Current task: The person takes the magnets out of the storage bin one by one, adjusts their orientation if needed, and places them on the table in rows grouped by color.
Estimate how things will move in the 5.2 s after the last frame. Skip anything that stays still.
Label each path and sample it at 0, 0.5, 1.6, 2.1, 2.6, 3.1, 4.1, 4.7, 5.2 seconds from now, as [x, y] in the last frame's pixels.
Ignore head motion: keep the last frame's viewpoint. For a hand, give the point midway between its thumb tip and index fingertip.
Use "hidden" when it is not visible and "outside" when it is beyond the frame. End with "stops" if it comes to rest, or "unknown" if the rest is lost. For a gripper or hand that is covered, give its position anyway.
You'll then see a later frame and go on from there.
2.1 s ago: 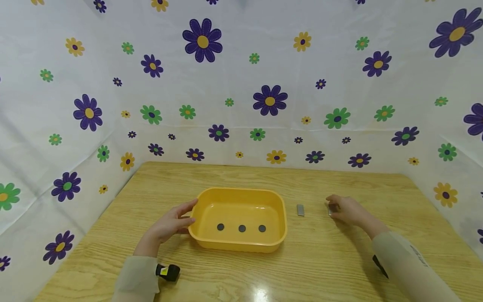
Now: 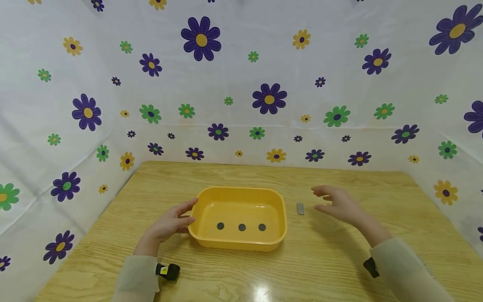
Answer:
right hand: [312, 197] [298, 198] [275, 203] [269, 205] [267, 207] [265, 209] [263, 210] [261, 212] [261, 217]

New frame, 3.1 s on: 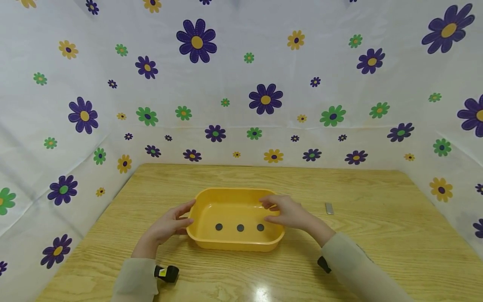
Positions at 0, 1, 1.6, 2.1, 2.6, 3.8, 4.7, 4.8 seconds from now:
right hand: [262, 209] [261, 211] [258, 212] [258, 217] [259, 223] stops

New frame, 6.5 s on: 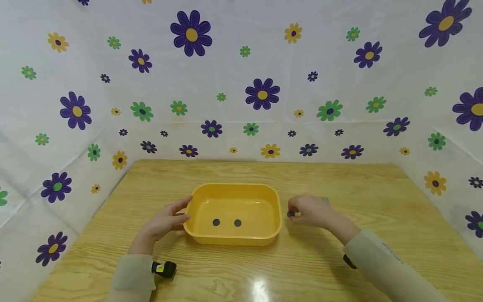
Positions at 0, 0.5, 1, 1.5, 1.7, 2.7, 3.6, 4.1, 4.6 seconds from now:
round black magnet: [291, 214] [290, 221] stops
right hand: [291, 215] [292, 220] [293, 221] [292, 221] [292, 221] [288, 208] [258, 204] [245, 209] [238, 215]

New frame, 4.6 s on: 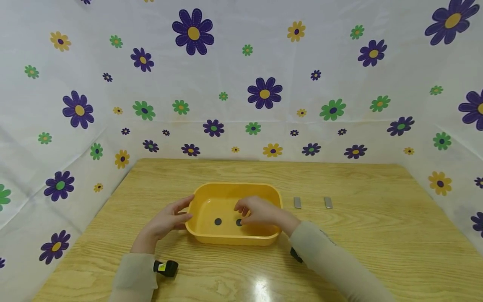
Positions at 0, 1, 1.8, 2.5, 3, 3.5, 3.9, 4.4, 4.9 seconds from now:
round black magnet: [239, 222] [240, 223] [241, 221] [268, 206] [299, 208] [313, 213] [314, 218] [315, 223] [315, 224]
right hand: [239, 215] [240, 222] [242, 220] [268, 207] [299, 209] [311, 213] [313, 217] [314, 222] [314, 223]

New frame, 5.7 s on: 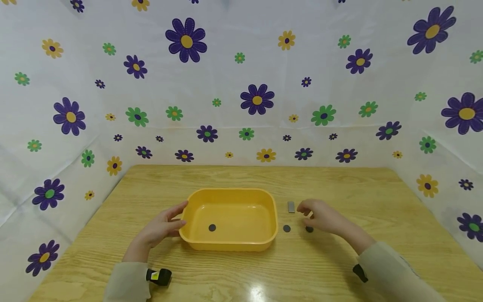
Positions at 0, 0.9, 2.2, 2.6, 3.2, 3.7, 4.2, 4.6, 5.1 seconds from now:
right hand: [298, 214] [257, 209] [213, 222] [213, 226] [213, 229] [216, 231] [218, 230] [219, 229] [222, 228]

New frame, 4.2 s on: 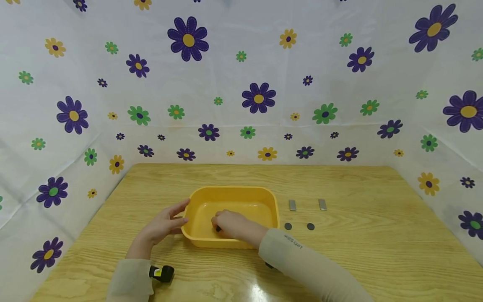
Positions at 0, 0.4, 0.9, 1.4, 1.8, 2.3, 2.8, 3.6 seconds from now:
round black magnet: [218, 228] [219, 227] [219, 227] [215, 218] [222, 214] [259, 209] [308, 211] [330, 224]
right hand: [220, 228] [221, 227] [224, 226] [218, 218] [224, 215] [259, 210] [306, 212] [328, 225]

